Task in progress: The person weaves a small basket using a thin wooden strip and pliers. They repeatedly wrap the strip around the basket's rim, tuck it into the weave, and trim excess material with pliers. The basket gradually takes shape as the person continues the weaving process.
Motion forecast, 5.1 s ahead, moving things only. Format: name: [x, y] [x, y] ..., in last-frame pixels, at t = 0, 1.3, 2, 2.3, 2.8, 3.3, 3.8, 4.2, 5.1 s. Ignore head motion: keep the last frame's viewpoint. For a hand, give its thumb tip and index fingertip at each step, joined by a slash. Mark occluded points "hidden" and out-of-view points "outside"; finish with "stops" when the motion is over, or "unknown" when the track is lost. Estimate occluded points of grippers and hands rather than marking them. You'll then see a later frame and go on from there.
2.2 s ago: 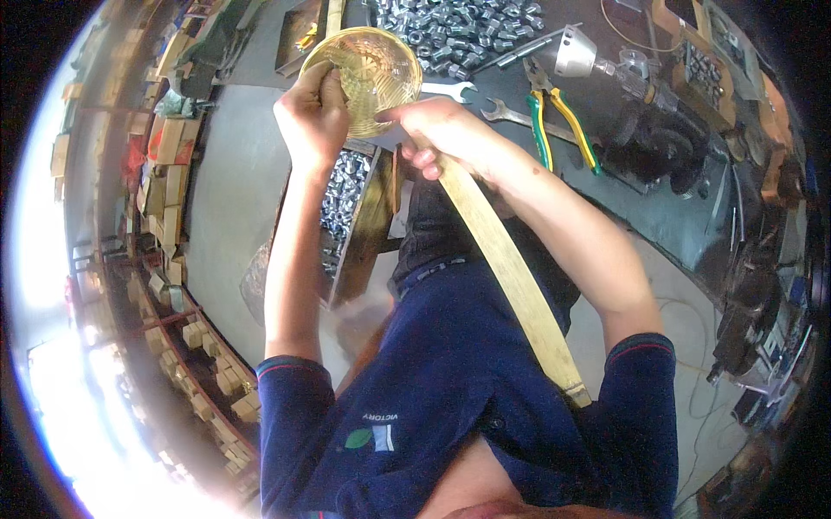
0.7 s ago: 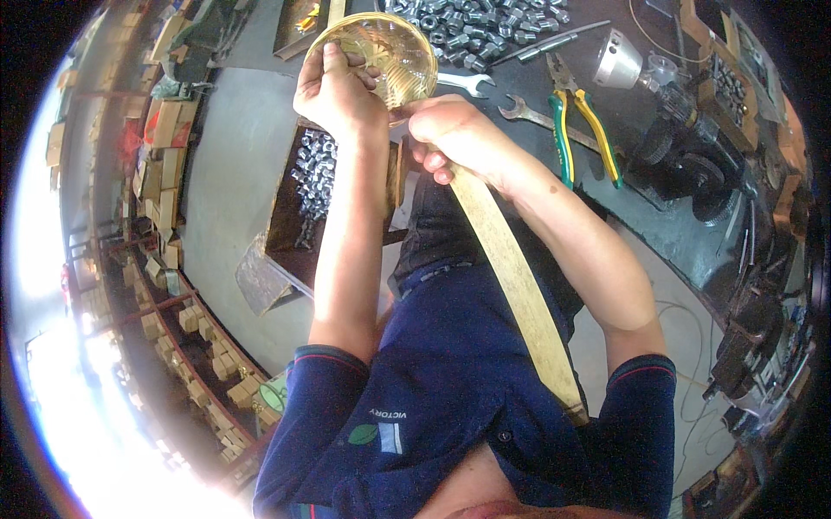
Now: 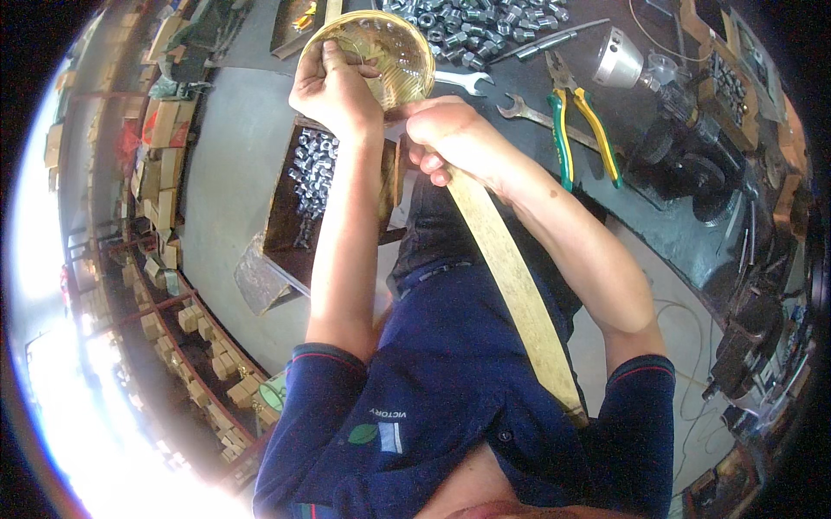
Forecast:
woven bamboo strainer with long handle: [384, 62] outside outside [376, 1] [355, 10] [399, 32] [237, 11] [336, 76] [609, 228]
green and yellow pliers: [574, 113] [574, 113] [574, 113] [574, 113] [574, 113] [574, 113] [567, 123] [565, 196] [614, 430]
thin metal wire: hidden [367, 19] [385, 26] [374, 38] [336, 52] hidden hidden hidden hidden
left hand: [330, 41]/[343, 35] [310, 41]/[338, 24] [342, 36]/[357, 33] [343, 33]/[355, 30] [311, 43]/[328, 41] [312, 55]/[344, 28] [195, 67]/[219, 34] [260, 63]/[298, 65] [585, 290]/[601, 275]
right hand: [402, 129]/[406, 145] [467, 95]/[442, 85] [442, 83]/[417, 63] [441, 93]/[414, 79] [435, 91]/[410, 72] [442, 141]/[445, 114] [547, 103]/[550, 104] [576, 238]/[564, 214] [666, 459]/[603, 409]

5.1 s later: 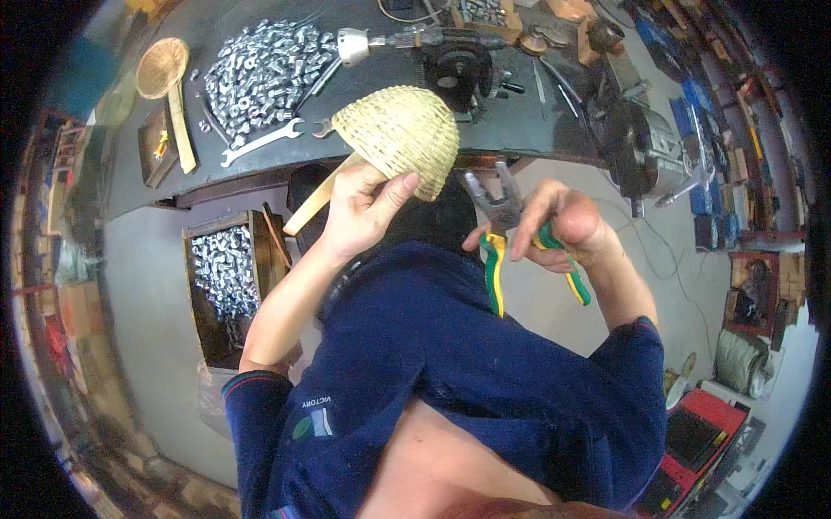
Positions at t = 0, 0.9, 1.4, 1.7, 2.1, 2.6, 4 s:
woven bamboo strainer with long handle: [400, 134] [399, 137] [402, 160] [401, 160] [355, 158] [350, 151] [162, 141]
green and yellow pliers: [517, 236] [502, 230] [479, 252] [482, 253] [518, 248] [518, 292] [296, 309]
thin metal wire: hidden [425, 182] [410, 207] [413, 204] [412, 187] [406, 221] [202, 240]
left hand: [416, 181]/[423, 168] [422, 196]/[427, 180] [417, 221]/[419, 211] [415, 210]/[420, 196] [377, 200]/[381, 189] [368, 188]/[371, 179] [186, 158]/[182, 134]
right hand: [588, 217]/[514, 252] [531, 188]/[480, 238] [493, 208]/[470, 254] [484, 226]/[483, 248] [538, 219]/[526, 250] [533, 315]/[521, 320] [293, 340]/[289, 336]

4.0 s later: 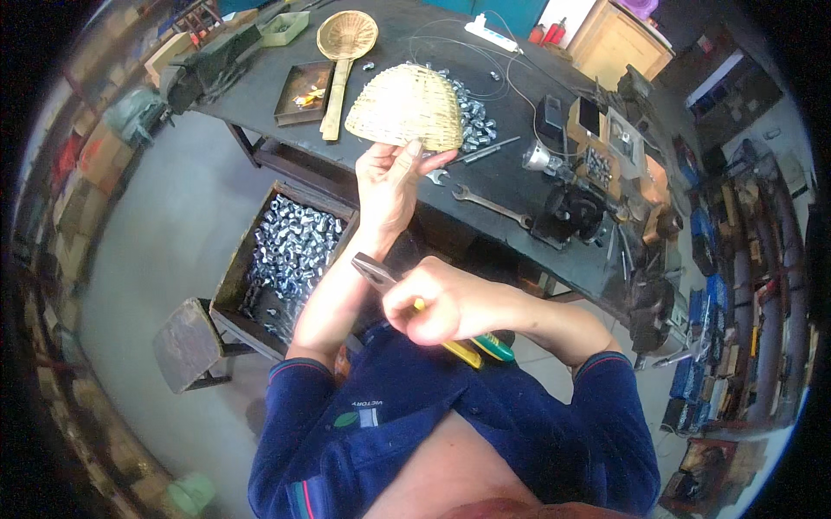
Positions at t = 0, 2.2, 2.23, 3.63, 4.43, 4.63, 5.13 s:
woven bamboo strainer with long handle: [405, 109] [429, 91] [430, 90] [425, 105] [412, 161] [398, 186] [403, 161]
green and yellow pliers: [428, 311] [515, 199] stops
thin metal wire: [386, 208] [432, 196] [434, 196] [426, 124] [408, 166] [386, 187] [392, 160]
left hand: [415, 140]/[422, 121] [434, 129]/[433, 97] [436, 130]/[436, 98] [428, 139]/[429, 127] [410, 140]/[409, 105] [400, 154]/[397, 132] [406, 133]/[408, 110]
right hand: [415, 334]/[406, 330] [473, 203]/[470, 191] [472, 211]/[462, 195] [446, 209]/[430, 205] [473, 267]/[443, 265] [476, 264]/[457, 236] [436, 199]/[420, 185]

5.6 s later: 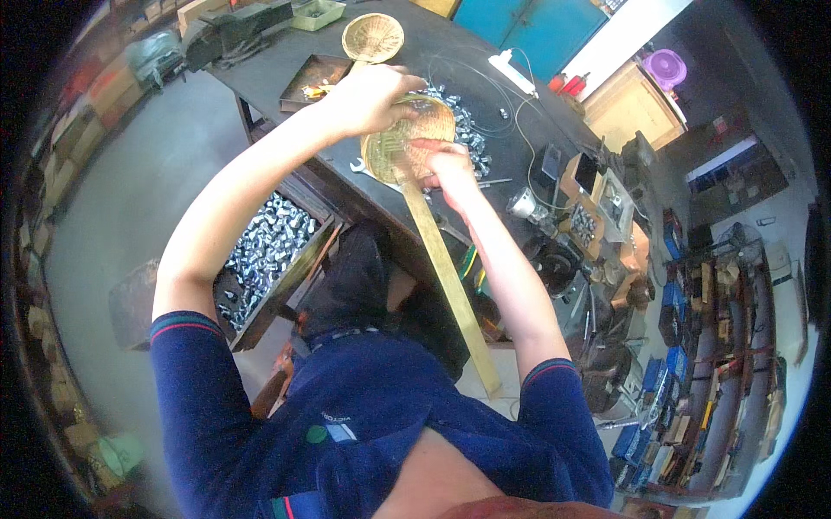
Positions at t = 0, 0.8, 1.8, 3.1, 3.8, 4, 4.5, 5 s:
woven bamboo strainer with long handle: [406, 139] [421, 70] [441, 61] [446, 107] [423, 89] [423, 94] [415, 72] [407, 97]
thin metal wire: [400, 140] [426, 102] hidden hidden [469, 118] [472, 120] [462, 90] [454, 121]
left hand: [415, 115]/[425, 88] [412, 93]/[432, 98] [461, 64]/[469, 62] [465, 119]/[461, 114] [446, 92]/[449, 81] [444, 98]/[445, 88] [450, 77]/[454, 67] [439, 107]/[439, 92]
right hand: [428, 160]/[412, 145] [439, 108]/[432, 85] [463, 102]/[452, 91] [452, 133]/[448, 123] [446, 131]/[445, 89] [450, 132]/[448, 102] [437, 109]/[440, 96] [423, 144]/[425, 131]

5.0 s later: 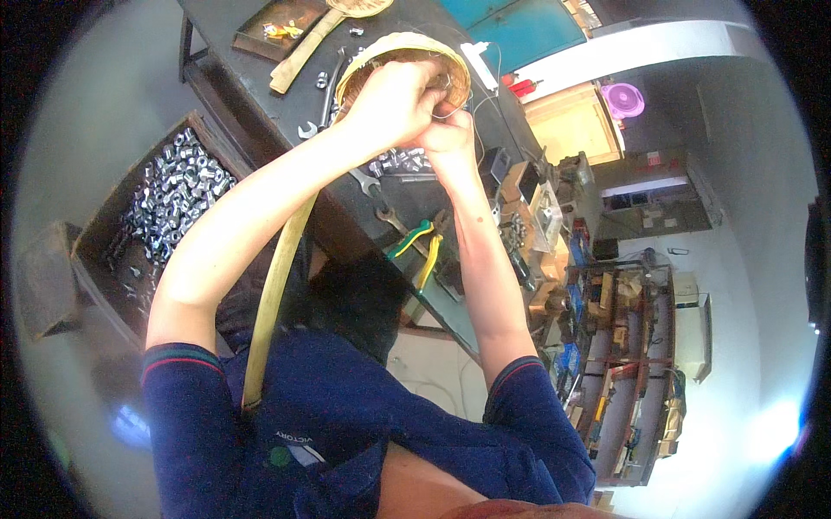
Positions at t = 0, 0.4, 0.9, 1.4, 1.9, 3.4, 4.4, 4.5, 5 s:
woven bamboo strainer with long handle: [404, 67] [399, 75] [397, 79] [394, 85] [396, 101] [390, 134] [384, 139] [384, 139] [384, 155]
thin metal wire: [448, 112] [446, 115] [446, 116] [444, 121] [447, 114] [429, 124] [431, 130] [434, 130] [416, 143]
left hand: [439, 92]/[443, 75] [432, 101]/[447, 92] [433, 104]/[444, 100] [435, 104]/[442, 99] [440, 97]/[445, 90] [413, 104]/[414, 98] [414, 112]/[420, 113] [416, 112]/[422, 113] [412, 126]/[421, 128]
right hand: [404, 127]/[406, 111] [401, 135]/[405, 111] [397, 144]/[395, 125] [403, 143]/[402, 133] [410, 151]/[412, 125] [417, 163]/[421, 126] [402, 173]/[418, 138] [399, 173]/[418, 136] [407, 188]/[411, 151]

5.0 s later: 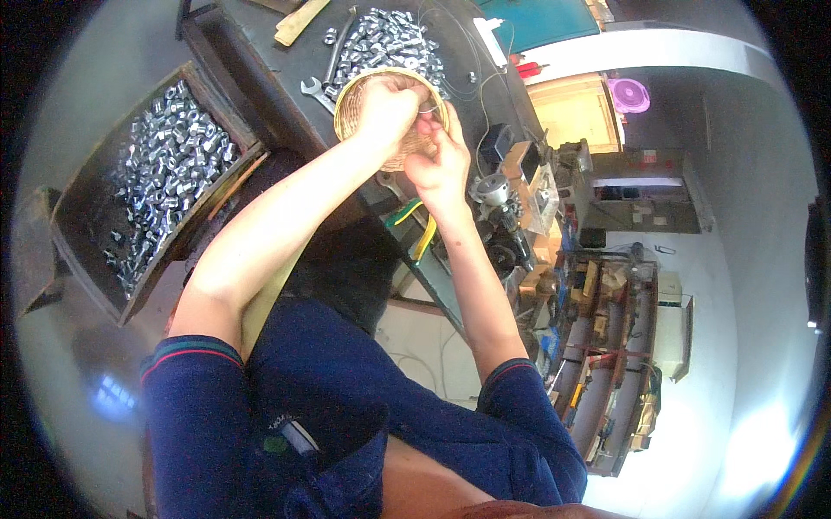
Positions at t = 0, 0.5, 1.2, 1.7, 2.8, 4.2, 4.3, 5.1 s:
woven bamboo strainer with long handle: [392, 118] [391, 122] [386, 125] [388, 131] [379, 131] [394, 136] [397, 135] [408, 146]
thin metal wire: [428, 109] [427, 115] [429, 119] [420, 124] [421, 131] [391, 122] [394, 124] [416, 139]
left hand: [426, 90]/[434, 94] [416, 97]/[417, 101] [419, 100]/[421, 105] [414, 110]/[418, 120] [409, 112]/[409, 114] [396, 102]/[401, 106] [400, 103]/[404, 106] [419, 114]/[423, 123]
right hand: [414, 154]/[421, 117] [412, 153]/[425, 121] [406, 165]/[417, 125] [409, 166]/[417, 131] [401, 167]/[407, 137] [399, 175]/[419, 125] [400, 177]/[421, 126] [413, 195]/[431, 152]

